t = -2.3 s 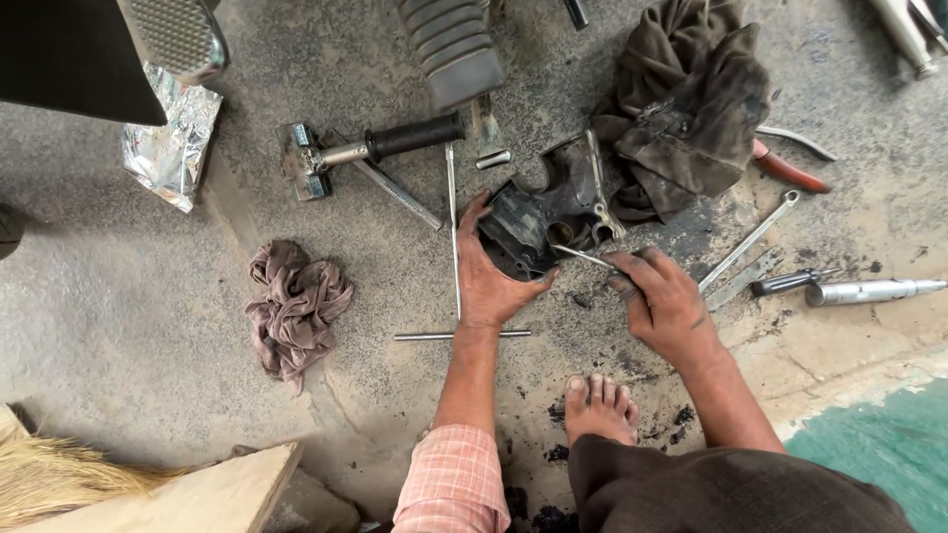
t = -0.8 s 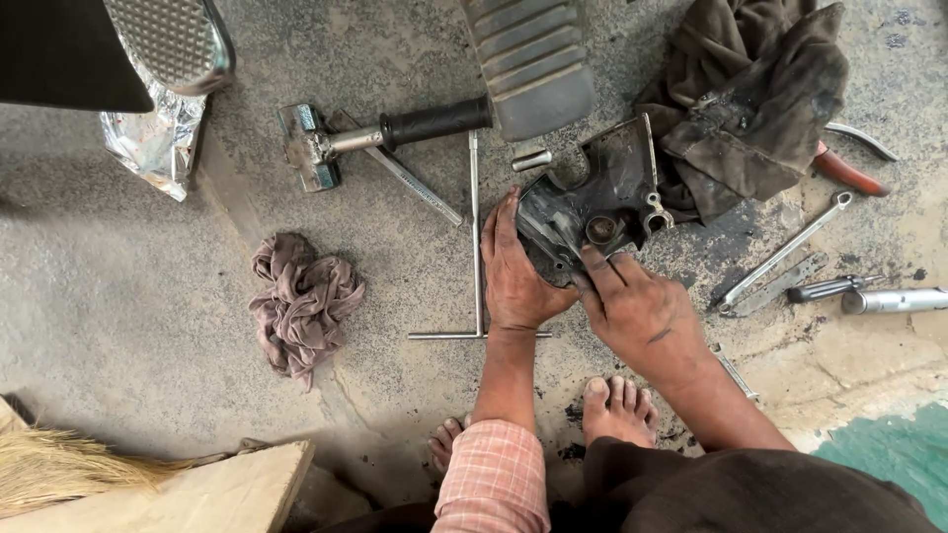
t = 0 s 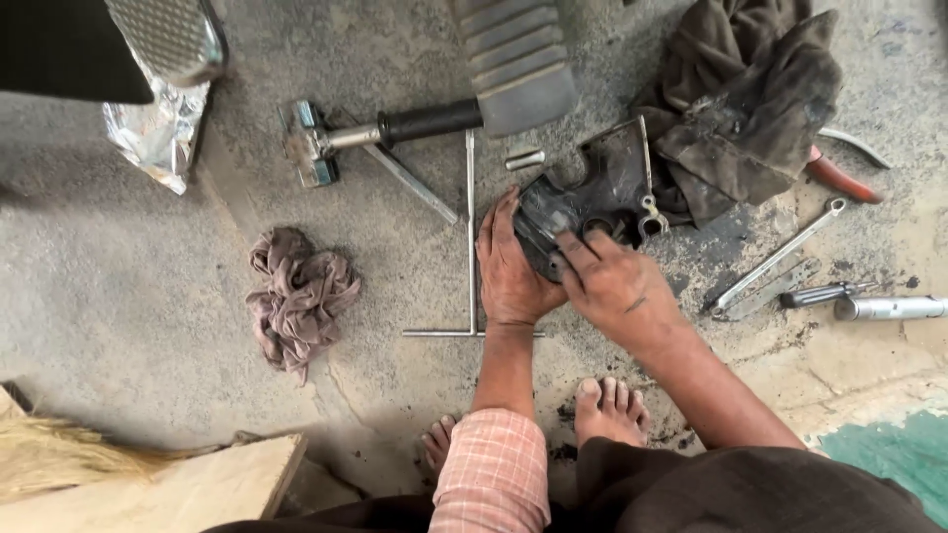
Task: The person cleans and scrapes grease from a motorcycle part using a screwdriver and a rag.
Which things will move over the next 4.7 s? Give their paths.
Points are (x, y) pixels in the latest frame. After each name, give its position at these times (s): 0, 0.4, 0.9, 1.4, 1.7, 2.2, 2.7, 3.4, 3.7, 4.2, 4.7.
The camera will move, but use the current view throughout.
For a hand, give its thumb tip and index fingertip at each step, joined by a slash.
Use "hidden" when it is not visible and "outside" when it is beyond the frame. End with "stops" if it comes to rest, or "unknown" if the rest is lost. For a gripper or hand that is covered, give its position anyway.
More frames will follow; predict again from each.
green-handled screwdriver: hidden hidden hidden (564, 210) (540, 223) (667, 208) (717, 221) (712, 241) (638, 159) (676, 169) (717, 179)
left hand: (573, 249)/(512, 193) (579, 255)/(511, 193) (575, 249)/(511, 188) (584, 259)/(504, 189) (564, 239)/(506, 189) (585, 269)/(502, 188) (584, 270)/(506, 188) (593, 265)/(510, 184) stops
right hand: (564, 259)/(566, 228) (568, 247)/(573, 215) (563, 251)/(564, 220) (570, 225)/(580, 204) (555, 238)/(560, 220) (675, 211)/(663, 208) (716, 237)/(714, 226) (712, 247)/(722, 229) (635, 188)/(650, 168) (608, 185)/(617, 164) (741, 174)/(719, 175)

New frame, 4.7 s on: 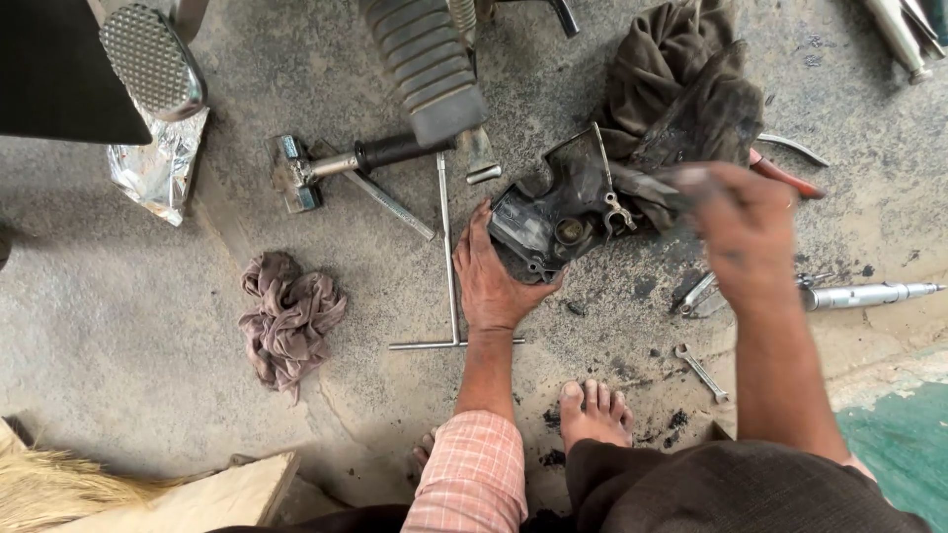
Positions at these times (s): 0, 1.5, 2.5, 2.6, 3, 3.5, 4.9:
black motorcycle engine cover: (558, 204) (553, 204) (557, 200) (545, 200) (544, 190) (545, 197) (572, 182)
green-handled screwdriver: (664, 190) (632, 284) (636, 304) (629, 306) (582, 273) (572, 243) (612, 241)
left hand: (562, 273)/(481, 205) (563, 272)/(481, 206) (560, 280)/(494, 211) (559, 281)/(496, 216) (568, 259)/(496, 213) (559, 256)/(487, 237) (597, 252)/(540, 185)
right hand: (684, 183)/(666, 186) (629, 294)/(644, 283) (629, 312)/(644, 297) (625, 312)/(637, 296) (585, 288)/(589, 263) (576, 272)/(582, 244) (615, 251)/(624, 235)

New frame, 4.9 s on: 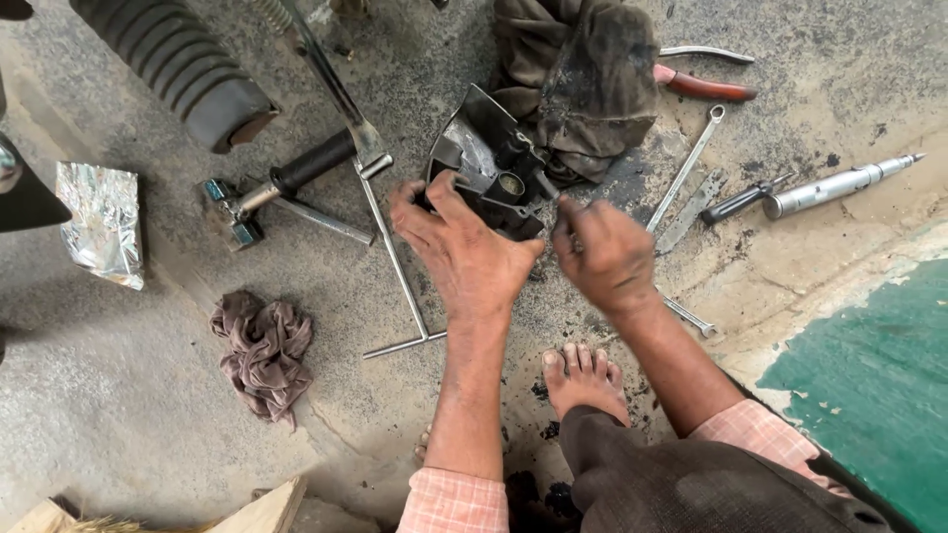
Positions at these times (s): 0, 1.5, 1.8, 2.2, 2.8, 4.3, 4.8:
black motorcycle engine cover: (486, 160) (520, 149) (511, 146) stops
green-handled screwdriver: (560, 207) (536, 226) (624, 195) (566, 213) (539, 217) (598, 210) (627, 170)
left hand: (538, 223)/(446, 171) (541, 202)/(496, 99) (533, 198)/(498, 94) (535, 193)/(498, 88) (534, 197)/(500, 91) stops
right hand: (566, 217)/(570, 199) (540, 229)/(546, 229) (614, 193)/(619, 190) (564, 211)/(566, 212) (542, 221)/(546, 215) (611, 208)/(606, 209) (637, 174)/(621, 185)

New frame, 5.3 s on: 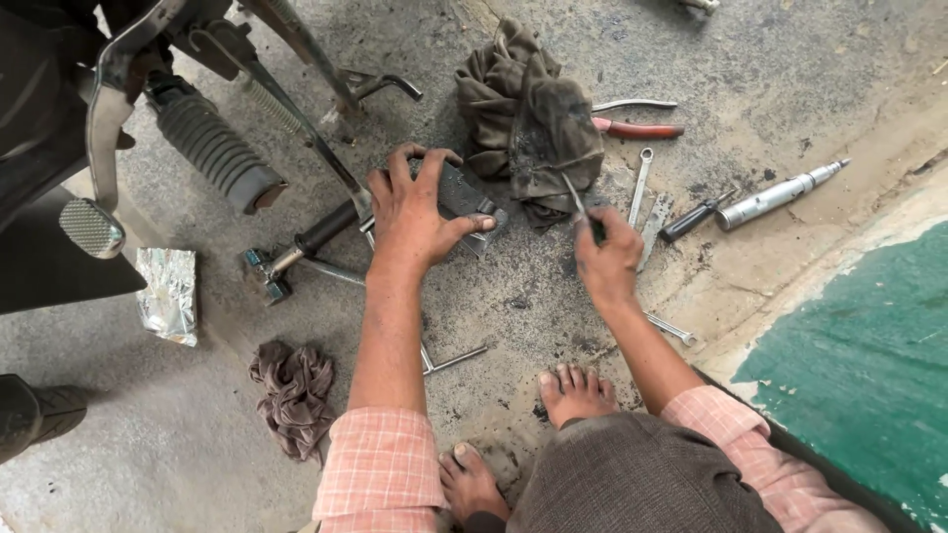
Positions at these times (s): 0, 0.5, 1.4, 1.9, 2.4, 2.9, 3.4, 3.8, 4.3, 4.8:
black motorcycle engine cover: (461, 194) (460, 195) (467, 202) (454, 215) (425, 218) (437, 222) (420, 225) (419, 234) (421, 229) (429, 225)
green-handled screwdriver: (584, 213) (602, 260) (585, 259) (584, 265) (655, 229) (679, 205) (439, 296) (552, 251) (518, 307) (518, 307)
flat metal scraper blade: (652, 230) (652, 230) (652, 230) (652, 230) (601, 216) (551, 202) (490, 185) (610, 163) (758, 83) (508, 226)
left hand: (489, 234)/(451, 159) (505, 241)/(419, 135) (453, 255)/(428, 218) (429, 269)/(418, 231) (401, 260)/(405, 234) (417, 267)/(414, 234) (397, 274)/(394, 239) (397, 272)/(389, 244) (399, 270)/(392, 239) (390, 268)/(397, 225)
right hand: (586, 220)/(582, 221) (606, 261)/(608, 262) (607, 244)/(612, 237) (600, 256)/(600, 250) (640, 213)/(663, 190) (665, 189)/(678, 194) (542, 154)/(541, 155) (658, 135)/(659, 136) (793, 77)/(799, 75) (554, 211)/(554, 195)

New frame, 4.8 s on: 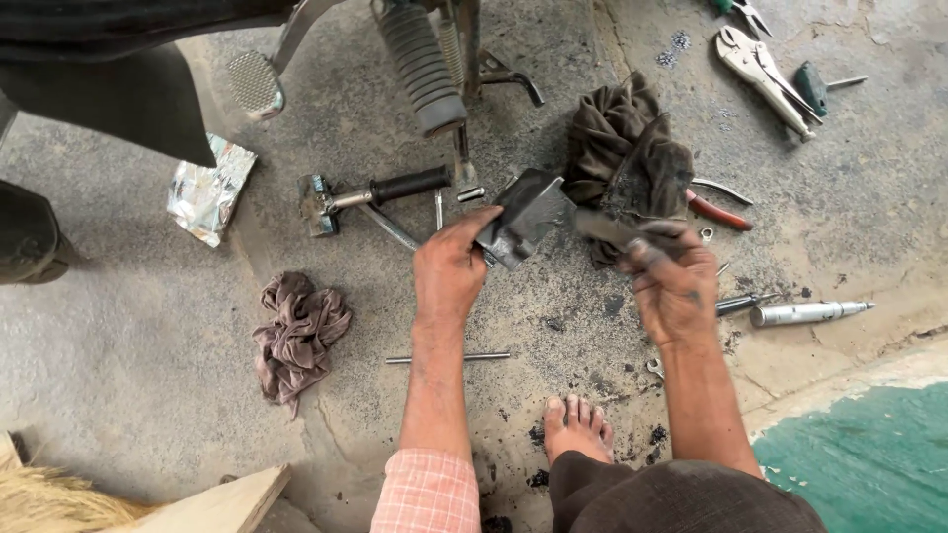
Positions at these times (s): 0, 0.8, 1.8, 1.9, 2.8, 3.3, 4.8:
flat metal scraper blade: (622, 235) (622, 203) (604, 208) (588, 224) (597, 230) (605, 225) (572, 220)
right hand: (639, 244)/(643, 231) (603, 202)/(614, 188) (586, 205)/(584, 202) (570, 219)/(567, 217) (579, 227)/(580, 222) (586, 224)/(588, 217) (560, 227)/(557, 225)

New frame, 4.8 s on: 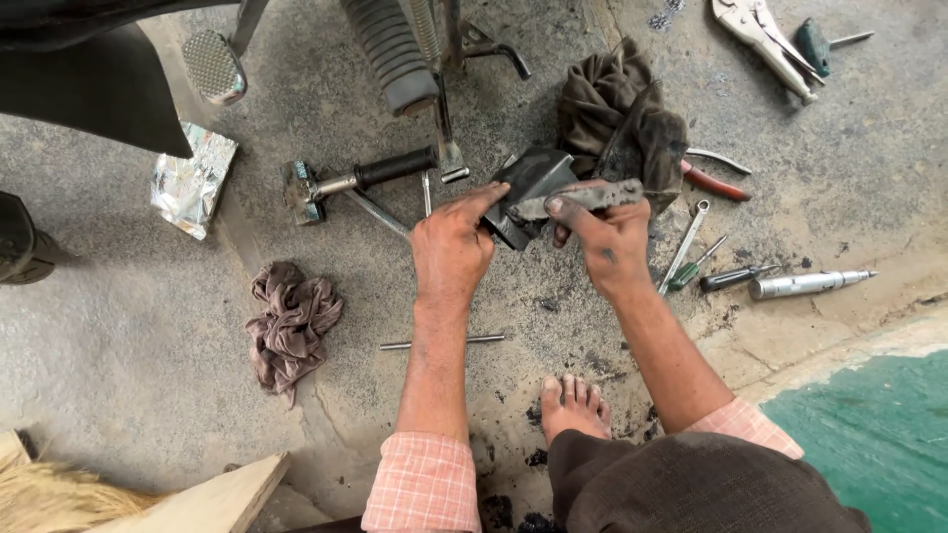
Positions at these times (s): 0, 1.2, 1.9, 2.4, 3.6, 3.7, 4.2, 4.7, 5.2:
black motorcycle engine cover: (527, 192) (532, 199) (529, 192) (531, 195) (536, 202) (541, 203) (541, 203) (554, 218) (550, 248)
flat metal scraper blade: (576, 200) (706, 176) (708, 217) (646, 243) (646, 205) (624, 218) (594, 220) (646, 228) (664, 239)
left hand: (464, 221)/(502, 189) (469, 224)/(506, 191) (466, 219)/(502, 189) (471, 221)/(505, 187) (475, 226)/(511, 194) (475, 226)/(512, 196) (486, 230)/(519, 196) (508, 241)/(528, 194) (530, 292)/(548, 272)
right hand: (563, 208)/(560, 205) (690, 175)/(692, 171) (681, 210)/(687, 200) (638, 258)/(644, 240) (615, 216)/(613, 214) (615, 209)/(613, 205) (580, 224)/(578, 218) (628, 225)/(632, 216) (658, 240)/(656, 231)

